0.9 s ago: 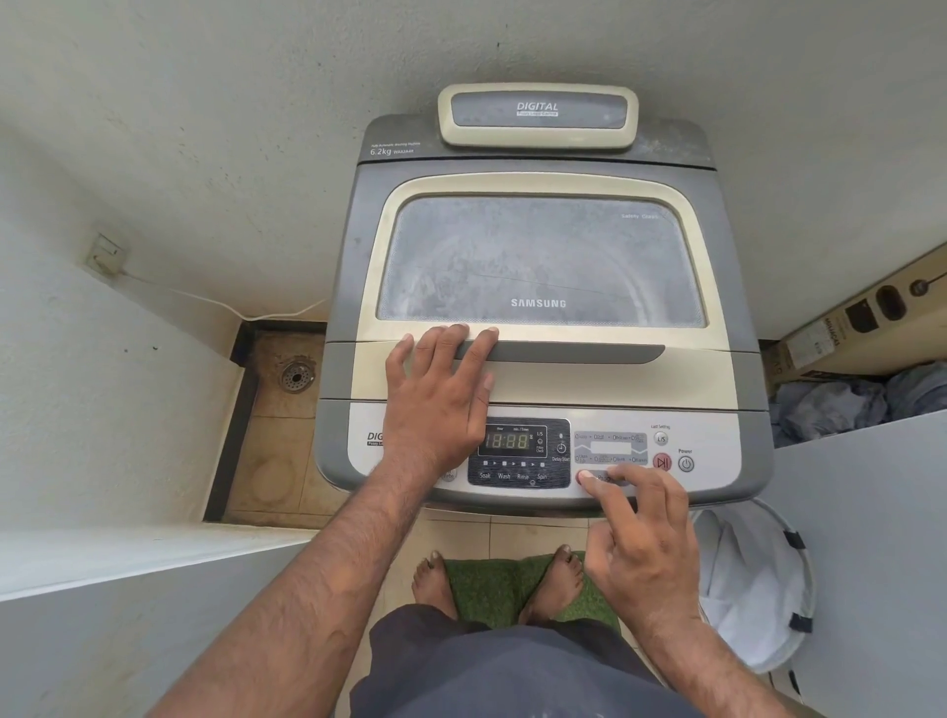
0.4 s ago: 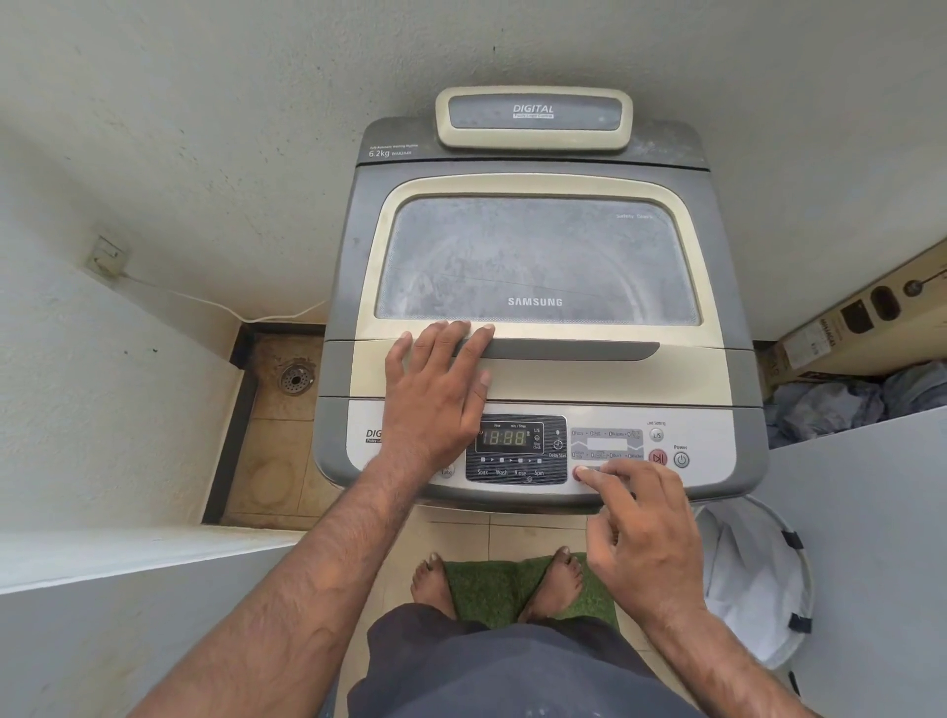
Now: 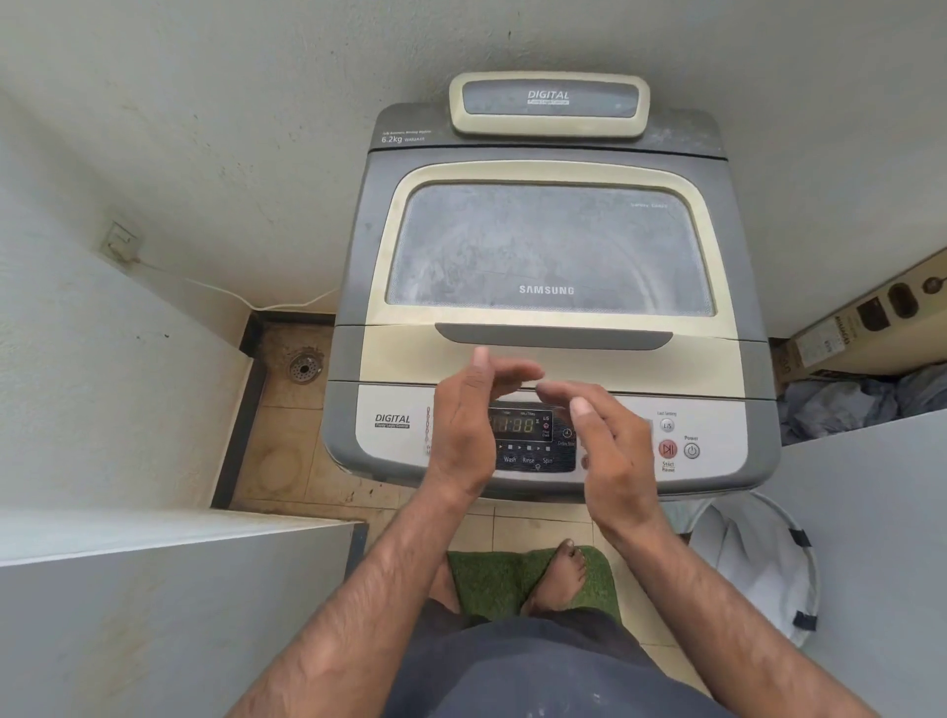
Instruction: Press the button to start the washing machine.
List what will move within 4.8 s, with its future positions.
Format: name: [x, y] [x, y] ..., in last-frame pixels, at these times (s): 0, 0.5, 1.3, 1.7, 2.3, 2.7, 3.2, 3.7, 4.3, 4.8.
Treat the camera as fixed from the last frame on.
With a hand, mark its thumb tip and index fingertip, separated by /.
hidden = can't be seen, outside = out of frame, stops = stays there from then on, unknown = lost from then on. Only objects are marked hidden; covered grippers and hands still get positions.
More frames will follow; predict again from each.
left hand: [473, 350]/[530, 369] [466, 366]/[522, 365] [488, 373]/[526, 369] [486, 372]/[523, 370] [485, 368]/[525, 371] [499, 371]/[534, 384] [493, 360]/[531, 385] [493, 366]/[529, 392] stops
right hand: [580, 401]/[545, 388] [560, 377]/[518, 374] [548, 376]/[512, 382] [550, 377]/[514, 383] [552, 377]/[512, 383] [589, 411]/[557, 410] [683, 531]/[669, 538] [659, 550]/[661, 559] [651, 549]/[645, 556] [648, 563]/[652, 568]

